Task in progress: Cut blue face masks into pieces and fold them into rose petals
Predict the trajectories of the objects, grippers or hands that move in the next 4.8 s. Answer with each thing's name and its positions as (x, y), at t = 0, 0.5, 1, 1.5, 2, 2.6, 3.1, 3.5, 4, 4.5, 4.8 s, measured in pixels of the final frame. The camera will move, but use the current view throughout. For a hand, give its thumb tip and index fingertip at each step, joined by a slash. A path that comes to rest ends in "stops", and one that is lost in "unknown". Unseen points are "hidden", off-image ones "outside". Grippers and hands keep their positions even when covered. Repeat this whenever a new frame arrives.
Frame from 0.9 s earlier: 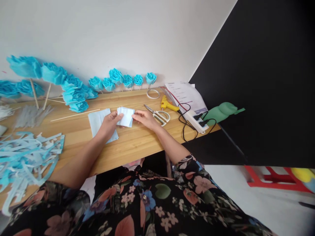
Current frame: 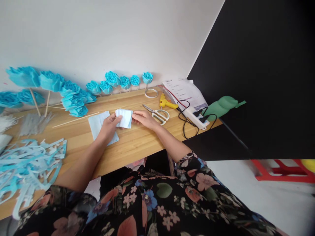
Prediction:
left hand: (124, 117)/(124, 117) (125, 118)/(124, 117) (125, 118)/(125, 118) (125, 117)/(125, 118) (126, 121)/(124, 119) (126, 119)/(123, 119) (129, 122)/(127, 119) (124, 118)/(124, 116) (120, 118)/(120, 118) (120, 113)/(118, 106) (128, 119)/(120, 106)
right hand: (130, 115)/(132, 120) (129, 117)/(132, 121) (131, 118)/(135, 122) (128, 120)/(131, 120) (128, 121)/(129, 119) (129, 120)/(134, 122) (131, 116)/(133, 118) (131, 115)/(130, 114) (133, 114)/(126, 115) (130, 118)/(130, 119) (130, 119)/(130, 119)

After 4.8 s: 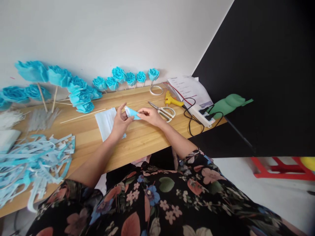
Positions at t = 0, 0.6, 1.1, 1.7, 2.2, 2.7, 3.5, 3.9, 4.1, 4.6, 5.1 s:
small folded blue mask piece: (132, 113) (129, 111) (128, 110) (129, 111) (131, 110) (132, 112) (137, 107) (142, 103) (138, 105) (131, 112) (131, 112)
left hand: (136, 116)/(127, 103) (128, 112)/(116, 101) (127, 112)/(115, 101) (127, 111)/(121, 101) (128, 111)/(125, 105) (131, 113)/(132, 110) (125, 109)/(128, 106) (127, 109)/(129, 109) (129, 111)/(130, 108) (132, 112)/(133, 111) (130, 115)/(131, 114)
right hand: (137, 116)/(137, 116) (132, 114)/(127, 111) (131, 116)/(126, 109) (131, 115)/(128, 109) (133, 113)/(132, 110) (133, 113)/(134, 112) (138, 103)/(140, 109) (142, 98)/(144, 107) (140, 101)/(142, 109) (133, 112)/(134, 112) (132, 115)/(136, 115)

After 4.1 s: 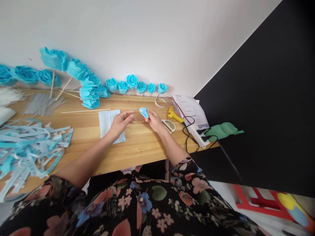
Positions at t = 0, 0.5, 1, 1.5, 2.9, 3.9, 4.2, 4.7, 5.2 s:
small folded blue mask piece: (144, 112) (136, 117) (135, 117) (137, 116) (136, 118) (131, 116) stops
left hand: (135, 116)/(135, 113) (138, 118)/(137, 117) (134, 119)/(135, 119) (137, 118)/(136, 119) (136, 117)/(131, 120) (161, 147)/(170, 139) (182, 176)/(199, 175) outside (224, 192)/(204, 184)
right hand: (146, 109)/(145, 117) (138, 118)/(138, 118) (136, 120)/(139, 121) (137, 118)/(141, 122) (136, 118)/(136, 118) (135, 117)/(136, 121) (134, 117)/(137, 120) (133, 116)/(135, 119) (132, 117)/(134, 117)

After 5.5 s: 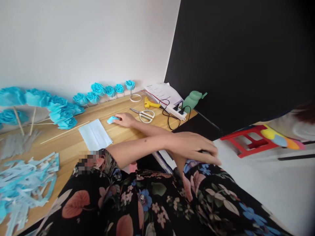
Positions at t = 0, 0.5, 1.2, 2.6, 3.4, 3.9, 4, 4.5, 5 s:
small folded blue mask piece: (112, 120) (112, 120) (112, 120) hidden (112, 119) (112, 119) (112, 118) (116, 113) (110, 115)
left hand: (218, 164)/(206, 163) (189, 139)/(187, 144) (189, 131)/(180, 135) (190, 135)/(185, 137) (182, 135)/(178, 138) (237, 182)/(227, 186) (234, 181)/(232, 187) (139, 122)/(142, 120) (106, 114)/(110, 110)

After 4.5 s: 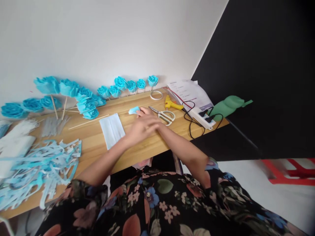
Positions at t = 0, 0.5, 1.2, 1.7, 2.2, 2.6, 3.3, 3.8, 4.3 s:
small folded blue mask piece: (134, 110) (129, 112) (128, 116) (130, 119) (127, 115) stops
left hand: (159, 126)/(162, 124) (125, 112)/(129, 107) (128, 116)/(129, 117) (130, 118)/(127, 122) (126, 114)/(127, 118) (121, 112)/(126, 115) (124, 116)/(126, 111) (124, 115)/(124, 115) (127, 116)/(125, 117)
right hand: (136, 112)/(138, 116) (129, 111)/(131, 115) (129, 118)/(132, 120) (129, 117)/(134, 120) (131, 114)/(129, 114) (132, 114)/(130, 108) (132, 114)/(130, 113) (132, 111)/(129, 115) (131, 115)/(133, 116)

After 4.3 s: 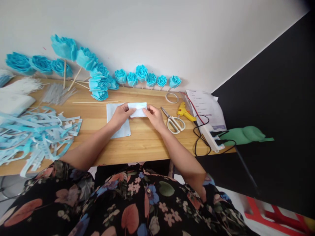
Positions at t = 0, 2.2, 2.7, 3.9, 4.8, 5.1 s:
small folded blue mask piece: (137, 109) (139, 116) (139, 116) (139, 116) (139, 116) hidden
flat pale blue mask sheet: (115, 118) (115, 118) (115, 118) (115, 118) (119, 124) (123, 124)
left hand: (138, 110)/(135, 109) (144, 131)/(148, 128) (138, 130)/(140, 129) (115, 108)/(111, 109) (111, 105)/(110, 105) (115, 101)/(113, 102)
right hand: (142, 110)/(143, 112) (148, 110)/(145, 104) (145, 114)/(140, 114) (144, 114)/(140, 114) (145, 111)/(140, 111) (133, 118)/(130, 107)

